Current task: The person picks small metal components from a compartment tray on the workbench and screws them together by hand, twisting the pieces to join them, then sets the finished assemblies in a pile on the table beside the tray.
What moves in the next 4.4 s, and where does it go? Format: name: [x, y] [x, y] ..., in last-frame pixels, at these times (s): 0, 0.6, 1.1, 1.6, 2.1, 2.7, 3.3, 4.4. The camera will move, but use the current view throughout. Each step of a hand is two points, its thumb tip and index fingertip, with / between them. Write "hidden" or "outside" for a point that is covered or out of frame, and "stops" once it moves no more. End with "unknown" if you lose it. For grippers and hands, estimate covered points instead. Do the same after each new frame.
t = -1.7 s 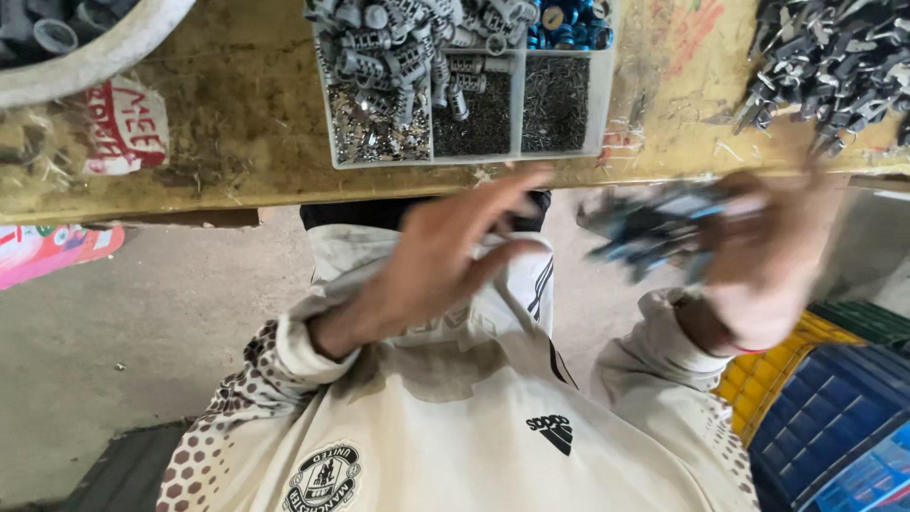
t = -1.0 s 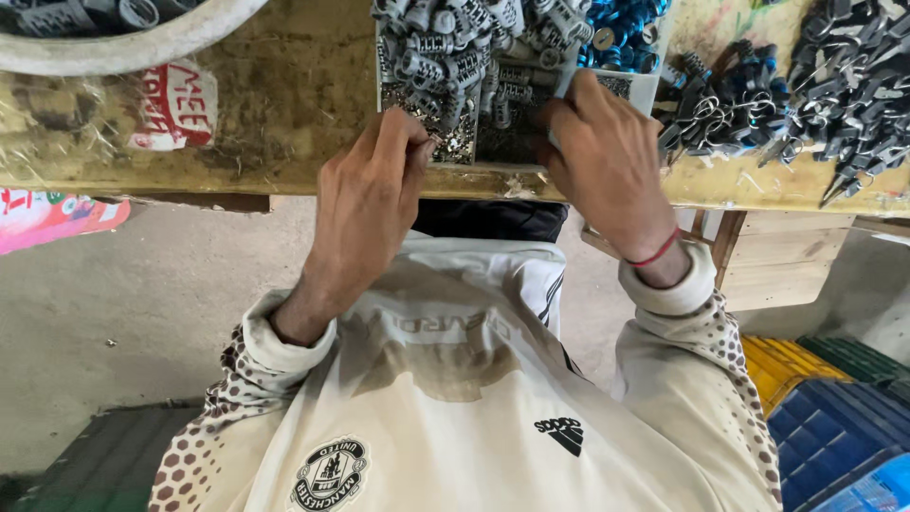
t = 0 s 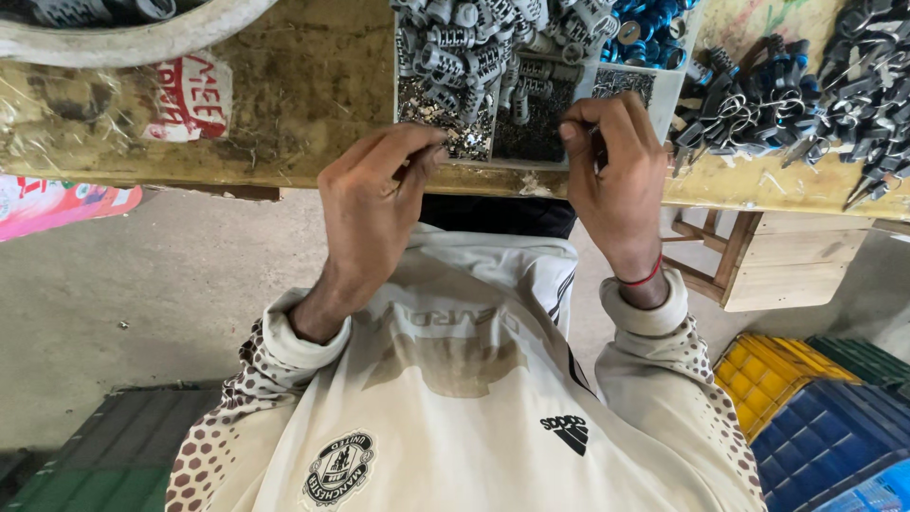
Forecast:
small metal shutter piece: [444, 141] [439, 136] [440, 118] [452, 145] [534, 191] [527, 205] [527, 245] [535, 209]
left hand: [437, 148]/[437, 127] [426, 142]/[429, 113] [428, 130]/[429, 117] [430, 137]/[441, 126] [502, 205]/[522, 183] [506, 220]/[521, 198] [510, 247]/[519, 243] [522, 210]/[526, 204]
right hand: [574, 124]/[577, 122] [565, 127]/[570, 129] [563, 126]/[572, 130] [587, 121]/[589, 129] [538, 200]/[549, 200] [529, 211]/[540, 203] [544, 246]/[543, 204] [542, 216]/[555, 208]

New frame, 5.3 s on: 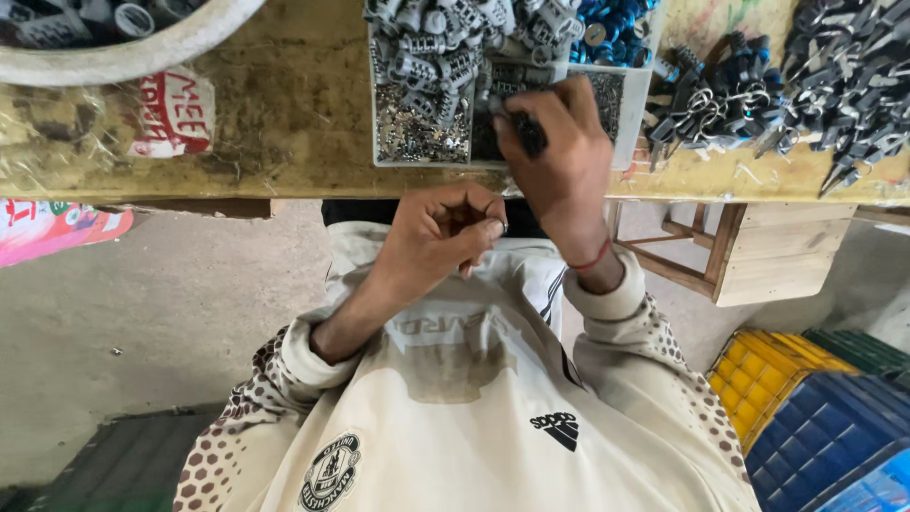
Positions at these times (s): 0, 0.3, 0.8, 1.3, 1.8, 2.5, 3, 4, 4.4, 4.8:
bunch of keys with blue-capped lock cylinders: [714, 100] [714, 100] [714, 100] [714, 100] [714, 100] [714, 100] [714, 100] [705, 96] [652, 223] [620, 210]
grey lock cylinder: [498, 107] [525, 171] [513, 207] [511, 214] [502, 199] [509, 219] [512, 207] [500, 237] [559, 238] [565, 258]
blue metal cap: hidden hidden hidden hidden hidden [654, 77] [542, 225] [517, 238] [574, 240] [570, 263]
left hand: [493, 226]/[497, 226] [491, 215]/[493, 210] [491, 218]/[493, 216] [491, 220]/[481, 221] [499, 221]/[492, 207] [505, 232]/[502, 224] [488, 240]/[510, 217] [509, 250]/[517, 220] [564, 259]/[579, 222] [547, 269]/[567, 239]
right hand: [509, 117]/[525, 106] [532, 202]/[523, 188] [512, 215]/[514, 188] [534, 206]/[508, 192] [521, 205]/[509, 181] [649, 79]/[641, 75] [556, 221]/[548, 206] [705, 114]/[712, 101] [719, 243]/[707, 241] [595, 252]/[593, 238]

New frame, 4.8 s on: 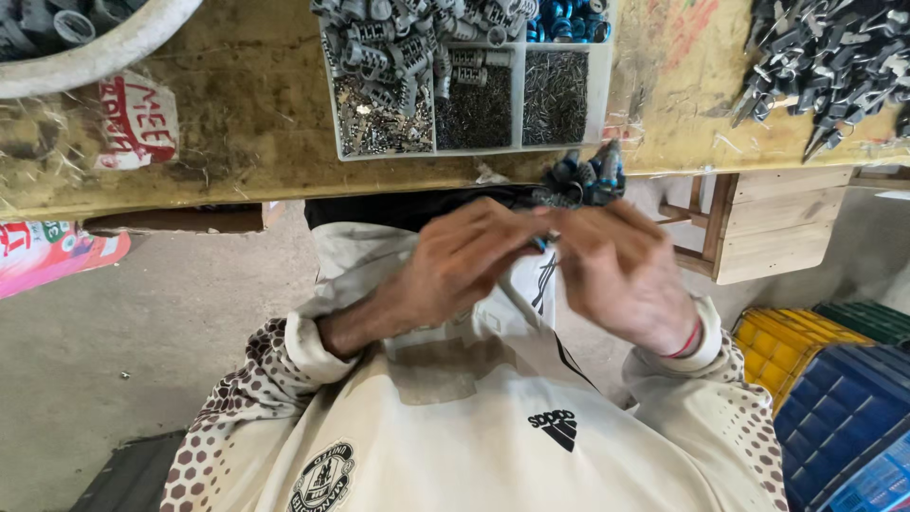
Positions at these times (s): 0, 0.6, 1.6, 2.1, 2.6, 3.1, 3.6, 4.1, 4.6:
bunch of keys with blue-capped lock cylinders: [583, 182] [664, 77] [691, 24] stops
small metal shutter piece: hidden hidden [394, 130] [496, 138] [489, 133] [485, 133] [477, 128] [483, 132] [486, 147]
left hand: [523, 253]/[539, 219] [439, 185]/[440, 137] [390, 148]/[388, 122] [482, 145]/[490, 121] [477, 142]/[482, 120] [471, 141]/[474, 116] [462, 136]/[468, 117] [472, 139]/[476, 113] [471, 149]/[478, 139]
right hand: [567, 230]/[559, 214] [804, 69]/[802, 33] [502, 122]/[506, 112] [514, 136]/[504, 137] [509, 130]/[495, 136] [501, 122]/[488, 132] [488, 120]/[489, 123] [491, 134]/[489, 125] [502, 140]/[500, 116]

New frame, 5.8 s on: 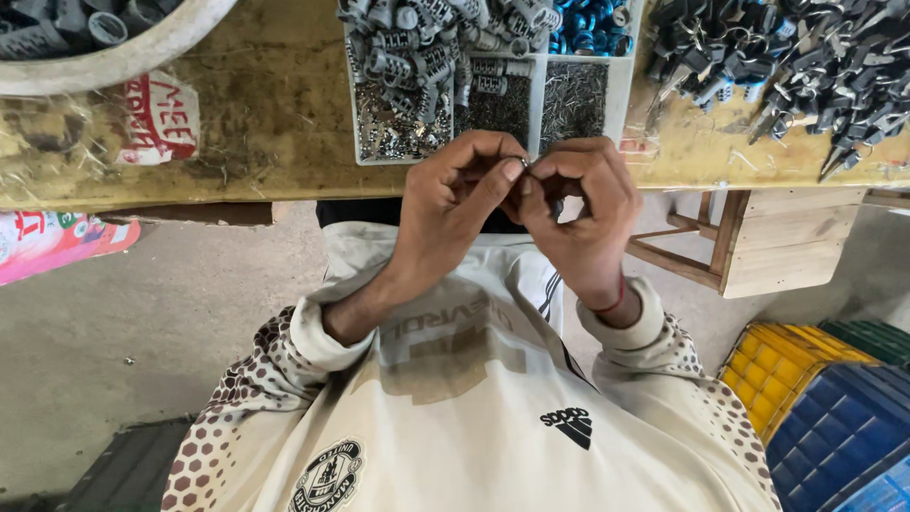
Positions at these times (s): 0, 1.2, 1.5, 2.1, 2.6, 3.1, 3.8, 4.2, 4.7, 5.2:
grey lock cylinder: [489, 84] [489, 84] [489, 84] [489, 84] [489, 84] [489, 84] [489, 84] [497, 88] [520, 105] [501, 178]
small metal shutter piece: [523, 162] [508, 212] [501, 203] [495, 208] [506, 201] [505, 208] [496, 230] [517, 229] [503, 215] [488, 187]
left hand: [513, 168]/[522, 160] [497, 216]/[502, 199] [490, 210]/[496, 196] [486, 214]/[493, 200] [488, 205]/[494, 195] [488, 212]/[493, 201] [482, 244]/[492, 236] [502, 238]/[506, 236] [491, 221]/[496, 214] [477, 190]/[483, 192]
right hand: [536, 179]/[547, 171] [539, 443]/[489, 464] [566, 452]/[503, 489] [552, 452]/[497, 477] [530, 229]/[535, 218] [520, 224]/[525, 210] [518, 235]/[518, 210] [505, 101]/[512, 78] [528, 133]/[545, 109] [510, 186]/[496, 160]

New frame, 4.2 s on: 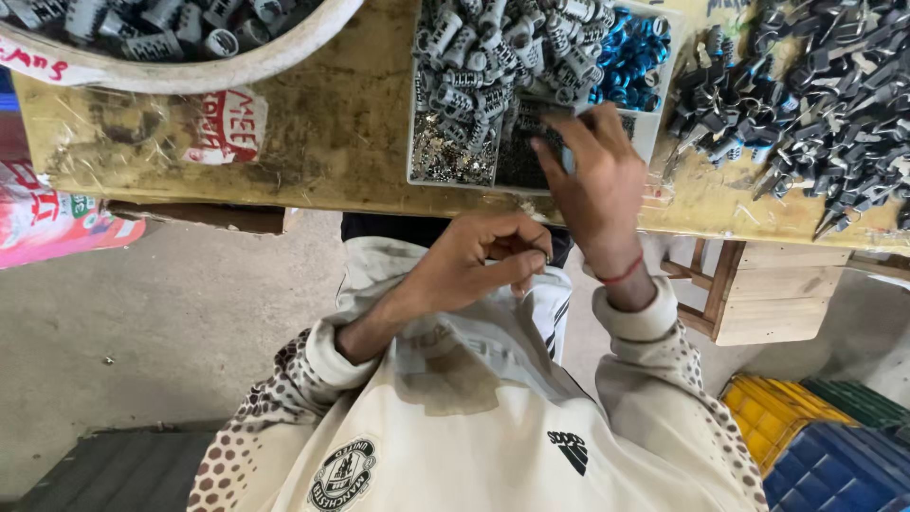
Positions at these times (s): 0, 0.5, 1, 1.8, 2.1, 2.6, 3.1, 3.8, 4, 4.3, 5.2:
bunch of keys with blue-capped lock cylinders: [728, 102] [728, 102] [728, 102] [728, 102] [728, 102] [728, 102] [728, 102] [728, 102] [728, 102] [728, 102] [745, 121]
grey lock cylinder: [540, 128] [559, 145] [538, 208] [537, 219] [536, 233] [528, 210] [541, 229] [555, 238] [548, 248] [539, 262] [541, 231]
blue metal cap: hidden hidden hidden hidden hidden hidden hidden [560, 243] [551, 256] [546, 268] [551, 232]
small metal shutter piece: [547, 256] [535, 242] [525, 215] [527, 225] hidden hidden hidden hidden hidden hidden hidden
left hand: [532, 263]/[536, 261] [524, 246]/[528, 241] [516, 217]/[520, 219] [521, 228]/[516, 229] [521, 239]/[510, 243] [528, 236]/[520, 227] [526, 239]/[535, 227] [522, 263]/[543, 244] [517, 267]/[550, 240] [537, 273]/[550, 246] [543, 250]/[558, 223]
right hand: [544, 140]/[554, 121] [561, 170]/[580, 150] [542, 216]/[535, 191] [551, 220]/[539, 202] [555, 231]/[538, 214] [554, 237]/[539, 205] [669, 23]/[678, 35] [567, 247]/[562, 229] [553, 260]/[562, 228] [606, 238]/[590, 215] [820, 129]/[805, 130]

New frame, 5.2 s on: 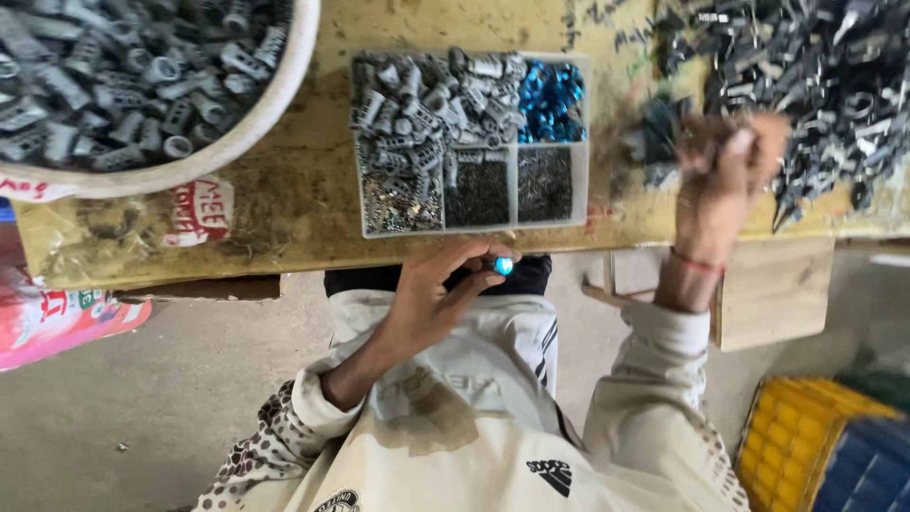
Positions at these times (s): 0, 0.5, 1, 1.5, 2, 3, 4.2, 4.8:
bunch of keys with blue-capped lock cylinders: [665, 139] [594, 243] [658, 246] [652, 146] stops
blue metal cap: [503, 265] [554, 270] hidden hidden hidden hidden hidden hidden
small metal shutter piece: hidden hidden hidden hidden [397, 212] [500, 214] [491, 203] [482, 205]
left hand: [500, 282]/[507, 256] [531, 289]/[554, 255] [534, 277]/[538, 220] [395, 216]/[391, 216] [409, 228]/[390, 227] [489, 219]/[495, 199] [484, 215]/[480, 193] [481, 210]/[480, 198]
right hand: [730, 137]/[719, 140] [588, 271]/[571, 233] [703, 225]/[710, 180] [508, 210]/[514, 201] [495, 209]/[499, 198] [512, 212]/[491, 209] [504, 202]/[498, 203] [543, 197]/[545, 186]

